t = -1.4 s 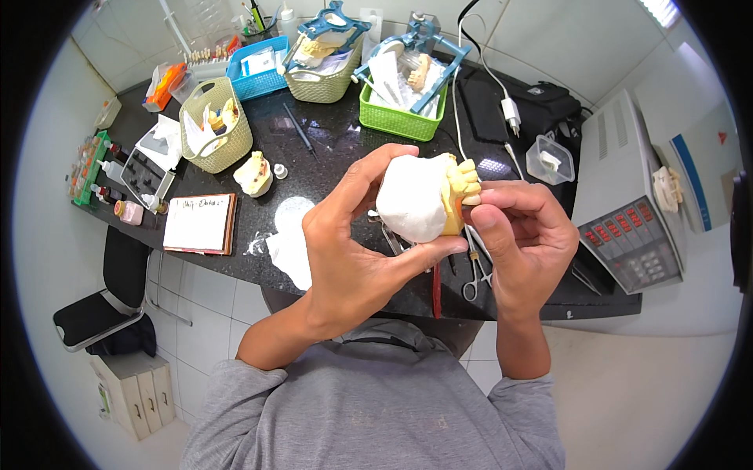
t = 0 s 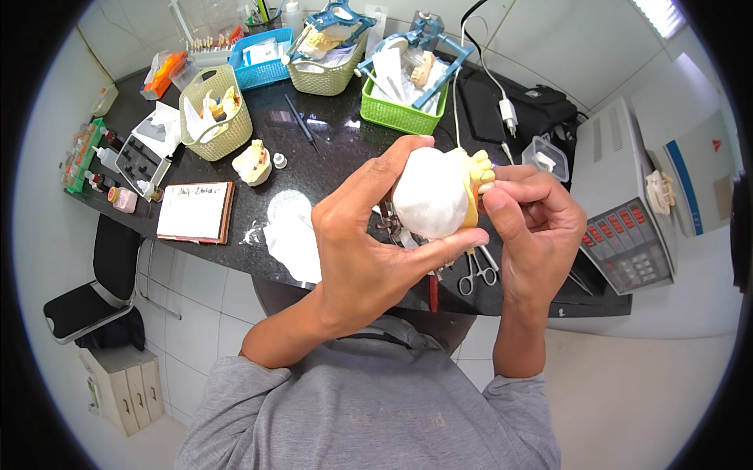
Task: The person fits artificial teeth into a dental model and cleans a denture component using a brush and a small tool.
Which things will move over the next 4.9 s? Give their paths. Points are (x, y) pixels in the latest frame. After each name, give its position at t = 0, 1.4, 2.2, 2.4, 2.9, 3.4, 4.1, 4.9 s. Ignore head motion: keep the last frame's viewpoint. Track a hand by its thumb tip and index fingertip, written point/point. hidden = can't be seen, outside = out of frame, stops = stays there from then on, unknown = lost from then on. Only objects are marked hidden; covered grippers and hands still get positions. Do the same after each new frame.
white and yellow dental model on metal hinge articulator: (440, 194) (391, 189) (242, 181) (237, 182) (289, 180) (300, 180) (304, 177) (295, 150)
single artificial tooth crown: (486, 188) (430, 170) (368, 165) (369, 166) (320, 140) (312, 153) (315, 152) hidden
left hand: (471, 235)/(421, 139) (444, 222)/(382, 149) (208, 166)/(201, 153) (219, 171)/(202, 158) (321, 187)/(272, 145) (339, 193)/(285, 144) (341, 189)/(290, 141) (260, 131)/(258, 119)
right hand: (488, 194)/(496, 188) (442, 169)/(444, 160) (402, 157)/(395, 146) (379, 165)/(378, 160) (343, 141)/(341, 126) (336, 155)/(337, 138) (344, 155)/(345, 141) (362, 197)/(380, 129)

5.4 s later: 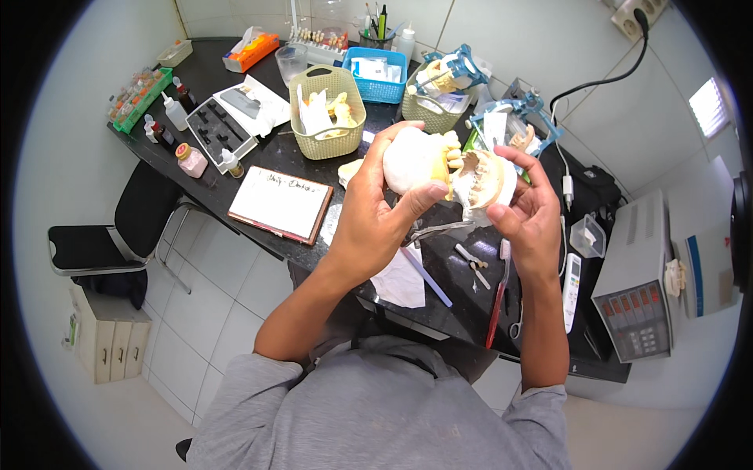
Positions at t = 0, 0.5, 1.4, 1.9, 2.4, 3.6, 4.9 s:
white and yellow dental model on metal hinge articulator: (449, 174) (455, 192) (407, 44) (399, 115) (388, 122) (391, 128) (365, 41)
left hand: (448, 185)/(419, 132) (461, 218)/(434, 149) (409, 72)/(374, 37) (416, 151)/(380, 106) (398, 154)/(367, 112) (390, 144)/(374, 122) (276, 31)/(267, 17)
right hand: (486, 207)/(499, 150) (486, 224)/(498, 152) (440, 35)/(436, 11) (423, 92)/(422, 54) (414, 97)/(409, 59) (418, 99)/(414, 63) (370, 60)/(363, 6)

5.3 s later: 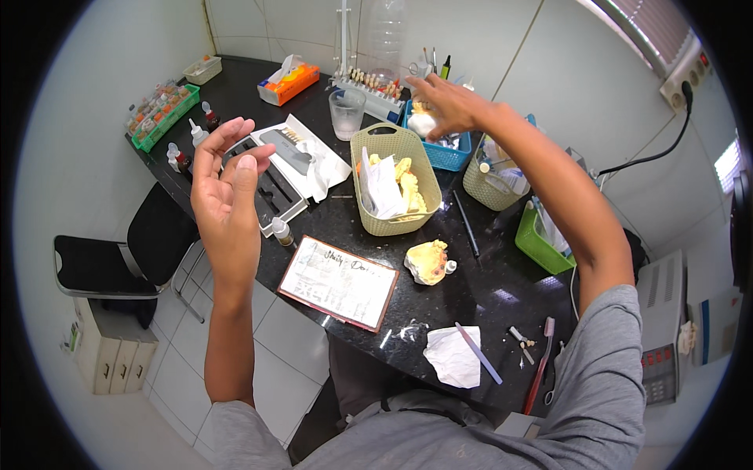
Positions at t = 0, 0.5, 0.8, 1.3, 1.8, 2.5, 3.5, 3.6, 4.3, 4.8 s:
ivory multi-tooth dental bridge: hidden hidden hidden hidden (692, 340) (692, 340) (695, 337) (702, 339) (598, 373) (579, 378)
left hand: (249, 154)/(243, 122) (249, 176)/(243, 142) (242, 195)/(234, 153) (434, 401)/(455, 378) (511, 383)/(520, 374) (494, 369)/(503, 359) (495, 367)/(504, 359) (501, 369)/(509, 360) (593, 377)/(604, 352) (577, 384)/(580, 370)
right hand: (434, 140)/(412, 78) (437, 137)/(399, 83) (447, 107)/(423, 65) (648, 342)/(651, 344) (664, 396)/(666, 388) (694, 353)/(696, 348) (695, 346)/(697, 341) (701, 346)/(703, 341) (606, 379)/(597, 368) (582, 383)/(584, 374)

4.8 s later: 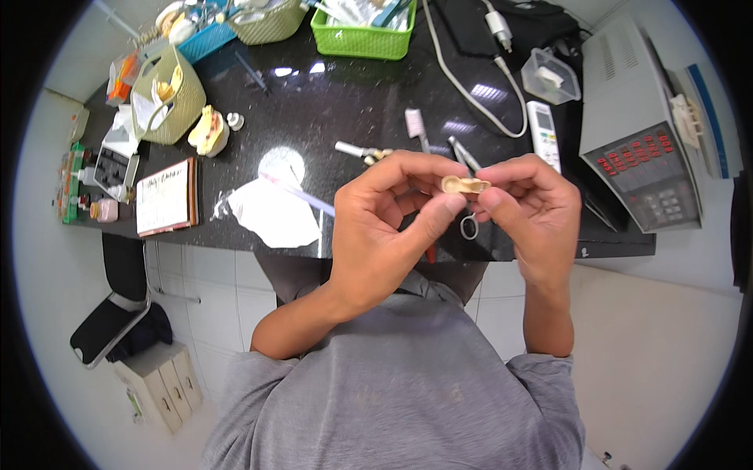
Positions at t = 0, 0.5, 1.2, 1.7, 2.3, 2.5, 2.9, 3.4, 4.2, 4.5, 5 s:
ivory multi-tooth dental bridge: (465, 186) (421, 232) (419, 215) (423, 217) (423, 214) (426, 213) (431, 217) (426, 210) (320, 153) (310, 165) (255, 175)
silver craft knife: (466, 157) (466, 157) (566, 186) (518, 227) (514, 208) (519, 220) (518, 244) (564, 206) (493, 145) (484, 146) (487, 151)
left hand: (454, 197)/(458, 170) (418, 238)/(429, 218) (412, 212)/(426, 190) (421, 218)/(429, 193) (417, 213)/(429, 187) (421, 210)/(433, 187) (426, 216)/(436, 192) (425, 216)/(430, 185) (299, 149)/(324, 129) (280, 155)/(318, 138) (239, 170)/(259, 155)
right hand: (485, 195)/(484, 176) (520, 199)/(515, 194) (544, 186)/(557, 177) (466, 217)/(476, 204) (469, 205)/(473, 201) (481, 210)/(485, 204) (473, 225)/(484, 215) (547, 192)/(546, 185) (514, 172)/(510, 149) (505, 171)/(504, 152) (532, 158)/(529, 175)

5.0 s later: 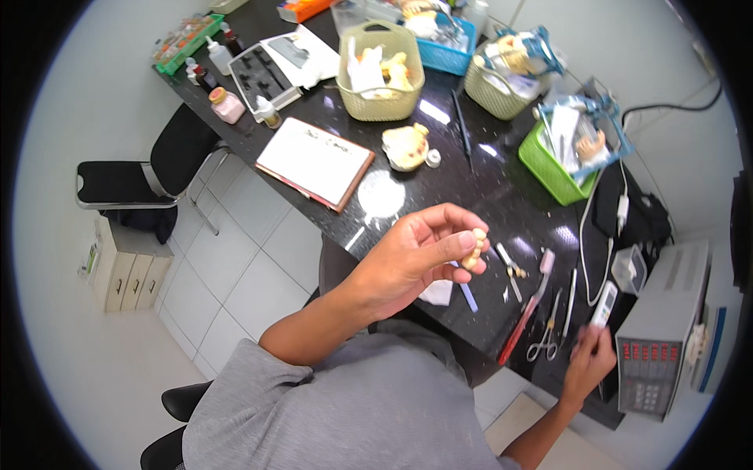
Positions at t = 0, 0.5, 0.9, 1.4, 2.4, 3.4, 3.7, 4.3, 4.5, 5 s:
ivory multi-tooth dental bridge: (474, 248) (354, 44) (342, 37) (322, 28) (452, 179) (526, 278) (536, 286) (541, 291) stops
yellow partial dental arch cast: (398, 73) (398, 73) (398, 73) (446, 110) (542, 210) (544, 286) (542, 289) (543, 292) (544, 292) (538, 298)
left hand: (472, 238)/(481, 232) (346, 47)/(357, 35) (385, 61)/(389, 56) (318, 33)/(328, 18) (446, 169)/(465, 153) (527, 283)/(532, 257) (531, 296)/(540, 262) (533, 303)/(536, 278) (531, 295)/(536, 276) (540, 290)/(541, 276)
right hand: (594, 325)/(584, 334) (565, 361)/(570, 357) (601, 251)/(595, 250) (405, 76)/(408, 71) (559, 177)/(539, 177) (542, 306)/(567, 261) (534, 312)/(567, 268) (527, 317)/(573, 273) (530, 319)/(576, 272) (539, 318)/(569, 274)

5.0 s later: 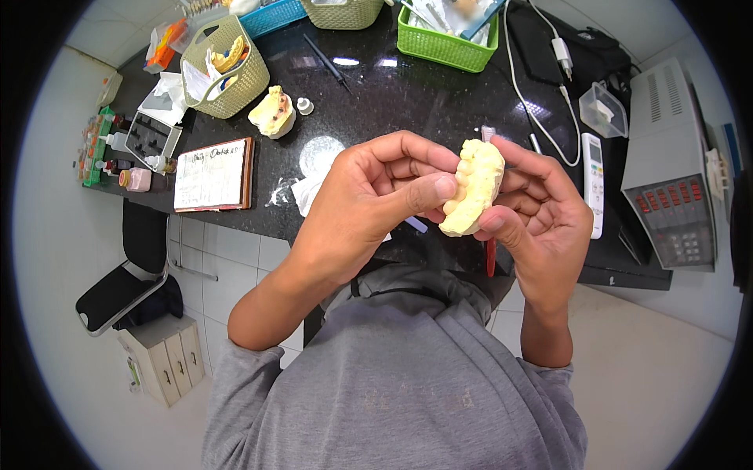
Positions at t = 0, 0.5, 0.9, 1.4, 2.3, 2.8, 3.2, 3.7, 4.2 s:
ivory multi-tooth dental bridge: (462, 180) (469, 180) (469, 189) (474, 194) (472, 194) (472, 197) (465, 198) (451, 168) (468, 182)
yellow partial dental arch cast: (475, 188) (481, 192) (485, 195) (489, 202) (489, 197) (483, 201) (473, 195) (460, 178) (470, 200)
left hand: (453, 179)/(454, 162) (459, 183)/(462, 167) (454, 195)/(460, 178) (459, 200)/(465, 183) (459, 203)/(467, 181) (462, 207)/(461, 185) (453, 190)/(453, 148) (455, 169)/(457, 156) (462, 166)/(460, 185)
right hand: (476, 214)/(498, 142) (480, 215)/(507, 149) (470, 239)/(513, 156) (472, 247)/(520, 163) (472, 235)/(521, 162) (482, 232)/(505, 149) (498, 202)/(470, 152) (484, 193)/(467, 160) (499, 208)/(479, 183)

